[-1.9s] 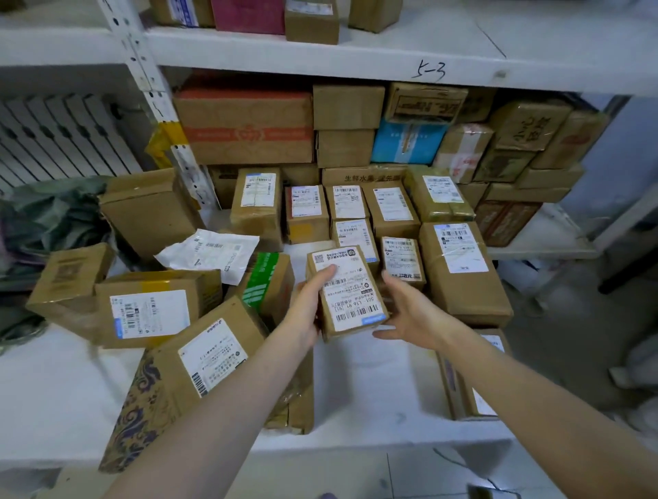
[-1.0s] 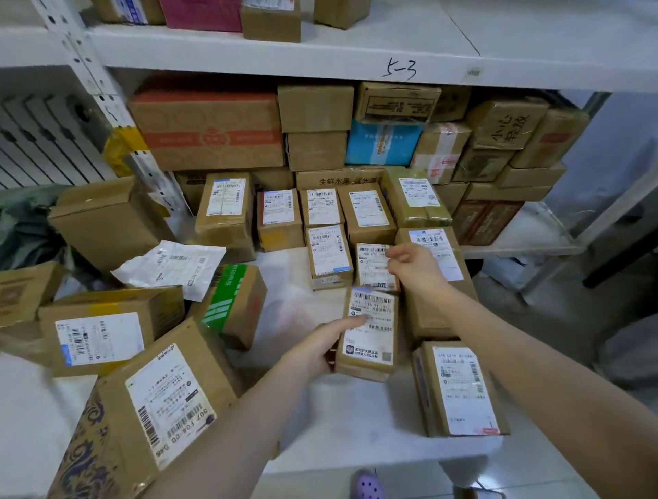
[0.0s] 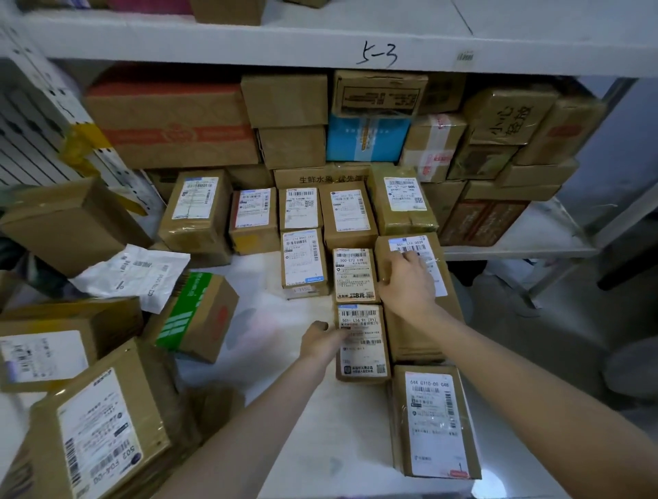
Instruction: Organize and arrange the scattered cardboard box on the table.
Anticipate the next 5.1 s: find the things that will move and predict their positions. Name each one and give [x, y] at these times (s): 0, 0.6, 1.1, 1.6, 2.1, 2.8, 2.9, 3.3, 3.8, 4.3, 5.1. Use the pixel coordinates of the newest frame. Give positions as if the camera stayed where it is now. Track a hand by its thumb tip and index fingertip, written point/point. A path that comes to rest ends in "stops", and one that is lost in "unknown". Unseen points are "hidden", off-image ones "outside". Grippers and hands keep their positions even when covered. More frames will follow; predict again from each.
wide cardboard box with white label: [108, 427] [129, 431] [148, 398] [177, 378] [246, 276] [277, 226] [276, 230] [242, 253] [231, 280] [237, 277] [241, 279]
cardboard box with green tape: [192, 313] [192, 313] [192, 313] [192, 313] [192, 313] [183, 329] [187, 328] [153, 342] [147, 349] [143, 341] [155, 336]
white plastic mailer: [132, 276] [132, 276] [132, 276] [132, 276] [132, 276] [132, 276] [132, 276] [132, 276] [132, 276] [115, 270] [132, 275]
left hand: [344, 331]/[329, 327] [106, 354]/[77, 355] [64, 369]/[43, 363] [133, 385]/[162, 346] [197, 276]/[156, 240] [215, 286]/[207, 266] [227, 313]/[225, 268] [181, 323]/[181, 283] [172, 322]/[173, 282] [143, 303]/[159, 288] [83, 303]/[101, 292]
right hand: [384, 279]/[386, 258] [174, 360]/[188, 357] [146, 381]/[167, 362] [208, 331]/[237, 314] [264, 279]/[275, 268] [299, 242]/[298, 247] [297, 244]/[298, 247] [260, 257]/[273, 253] [254, 280]/[264, 281] [243, 306]/[230, 284] [110, 357]/[177, 304]

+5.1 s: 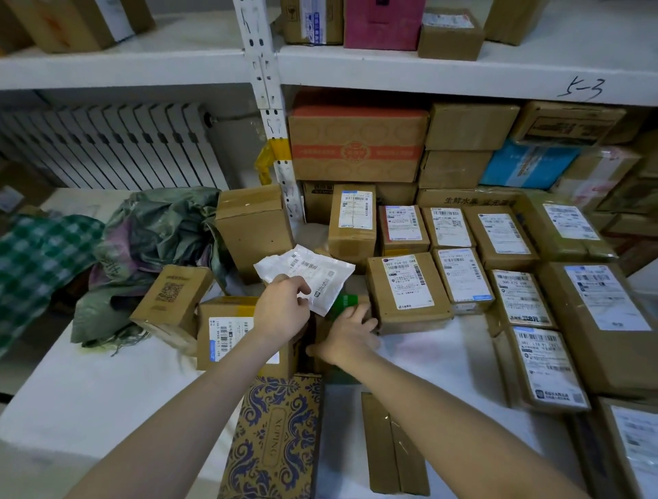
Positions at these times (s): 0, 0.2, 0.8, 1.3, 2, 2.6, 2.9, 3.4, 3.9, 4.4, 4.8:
cardboard box with green tape: [341, 334] [353, 329] [409, 286] [453, 285] [492, 361] [489, 359] [489, 361] [486, 340] stops
white plastic mailer: [305, 276] [305, 260] [306, 273] stops
left hand: [298, 296]/[308, 288] [296, 293]/[309, 282] [374, 273]/[386, 281] [441, 288]/[400, 271] [486, 358]/[470, 354] [427, 310]/[421, 316] [417, 306]/[401, 312] [404, 307]/[392, 310] [390, 303]/[372, 297] [385, 302]/[383, 293] [385, 306]/[382, 294]
right hand: [305, 349]/[354, 307] [336, 327]/[362, 290] [460, 299]/[407, 287] [488, 295]/[465, 283] [521, 298]/[513, 289] [494, 407]/[462, 309] [503, 407]/[455, 312] [491, 382]/[458, 294] [440, 331]/[438, 298] [427, 327]/[432, 288] [422, 326]/[431, 282]

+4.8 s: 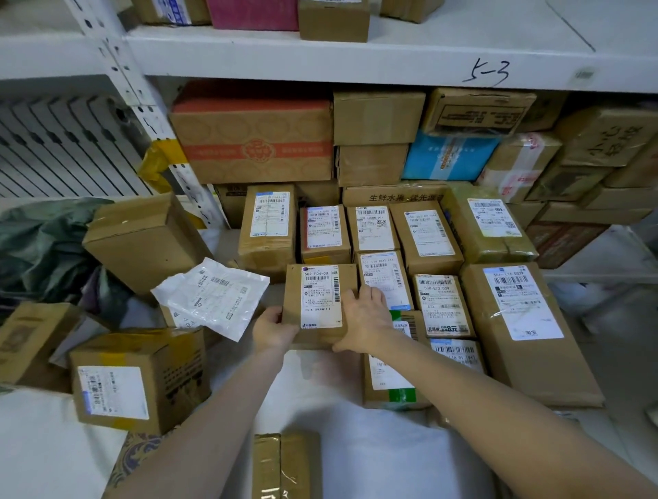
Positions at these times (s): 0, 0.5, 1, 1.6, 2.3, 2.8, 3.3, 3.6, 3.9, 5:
cardboard box with yellow tape: [137, 380] [137, 380] [137, 380] [137, 380] [152, 370] [226, 314] [222, 349] [264, 372] [327, 397] [328, 384]
narrow cardboard box with clear tape: [287, 466] [287, 466] [287, 466] [287, 466] [287, 466] [287, 466] [299, 482] [369, 391] [426, 355] [429, 404]
left hand: [296, 324]/[293, 311] [292, 307]/[293, 299] [302, 311]/[301, 293] [243, 319]/[244, 300] [110, 379]/[108, 371] [176, 339]/[193, 323] [180, 364]/[191, 361] [224, 377]/[234, 378] [293, 399]/[302, 398] [306, 385]/[285, 388]
right hand: [331, 347]/[346, 295] [327, 339]/[342, 290] [337, 331]/[341, 304] [287, 332]/[279, 321] [146, 386]/[203, 325] [244, 360]/[272, 337] outside/[301, 402] [365, 389]/[377, 358] [444, 350]/[429, 336] [436, 382]/[419, 381]

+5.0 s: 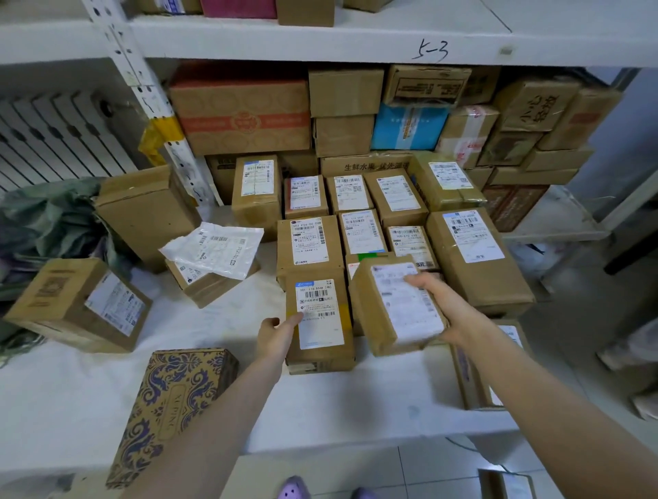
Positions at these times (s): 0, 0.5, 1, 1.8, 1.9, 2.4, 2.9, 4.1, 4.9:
white plastic mailer: [213, 249] [213, 249] [213, 249] [213, 249] [213, 249] [213, 249] [213, 249] [131, 278] [156, 296]
cardboard box with yellow tape: [319, 319] [320, 318] [321, 320] [311, 326] [309, 325] [266, 324] [229, 318] [209, 325] [209, 325]
narrow cardboard box with clear tape: [399, 306] [434, 377] [436, 380] [441, 375] stops
blue patterned cardboard box: [173, 412] [173, 412] [173, 412] [173, 412] [175, 421] [168, 402] [130, 386] [108, 377] [108, 377]
long cardboard box with white label: [206, 280] [206, 280] [206, 280] [206, 280] [206, 280] [206, 280] [206, 280] [209, 263] [256, 242]
left hand: [301, 311]/[283, 322] [362, 333]/[294, 297] [365, 352]/[303, 309] [271, 335]/[218, 315] [236, 361]/[164, 344] [212, 374]/[136, 354] [174, 357]/[93, 348] [178, 272]/[178, 270] [255, 232]/[230, 231]
right hand: [402, 283]/[390, 288] [417, 351]/[427, 338] [435, 382]/[438, 353] [326, 334]/[339, 316] [309, 336]/[338, 314] [256, 346]/[286, 301] [219, 332]/[258, 308] [232, 269]/[197, 230] [246, 268]/[294, 205]

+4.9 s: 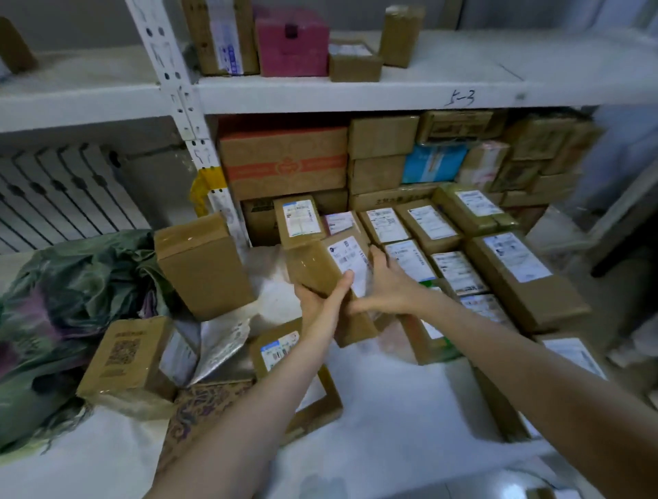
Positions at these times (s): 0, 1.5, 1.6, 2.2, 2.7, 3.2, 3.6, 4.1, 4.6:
cardboard box with yellow tape: [293, 376] [302, 379] [301, 379] [378, 358] [392, 352] [391, 352] [397, 342] [426, 300] [371, 301]
blue patterned cardboard box: [204, 424] [204, 424] [204, 424] [204, 424] [215, 458] [273, 443] [327, 407] [402, 374] [411, 381]
long cardboard box with white label: [339, 283] [478, 401] stops
left hand: [351, 273]/[308, 274] [277, 375]/[255, 374] [273, 362]/[256, 366] [309, 343]/[314, 351] [267, 402]/[204, 389] [297, 402]/[252, 414] [288, 373]/[314, 388] [387, 373]/[372, 361] [352, 323]/[364, 325]
right hand: [342, 310]/[370, 244] [319, 387]/[324, 353] [303, 396]/[317, 346] [353, 375]/[395, 318] [362, 366]/[390, 325] [359, 368]/[406, 316] [375, 337]/[397, 299] [419, 290]/[438, 260] [368, 298]/[383, 267]

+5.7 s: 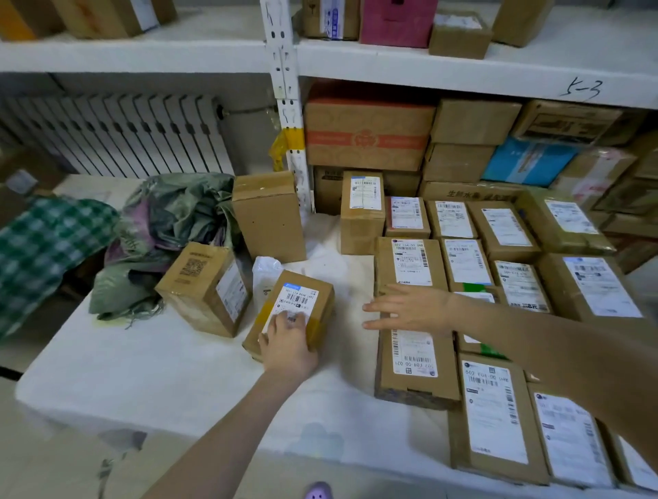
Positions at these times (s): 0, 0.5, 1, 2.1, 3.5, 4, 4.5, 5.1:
white plastic mailer: [265, 278] [265, 278] [265, 278] [265, 278] [278, 288] [268, 288] [314, 259] [322, 196]
cardboard box with yellow tape: [290, 315] [293, 316] [292, 318] [316, 290] [343, 255] stops
blue patterned cardboard box: [415, 350] [415, 350] [390, 351] [412, 370] [421, 350] stops
left hand: [309, 344]/[303, 314] [324, 331]/[324, 306] [316, 348]/[278, 297] [340, 303]/[302, 282] [258, 238]/[263, 229] [257, 245]/[269, 240] [299, 221]/[304, 215] [317, 163]/[305, 181]
right hand: [432, 323]/[363, 315] [458, 345]/[369, 338] [437, 357]/[354, 326] [383, 349]/[422, 318] [293, 274]/[289, 261] [283, 268]/[284, 257] [325, 223]/[315, 212] [328, 169]/[332, 172]

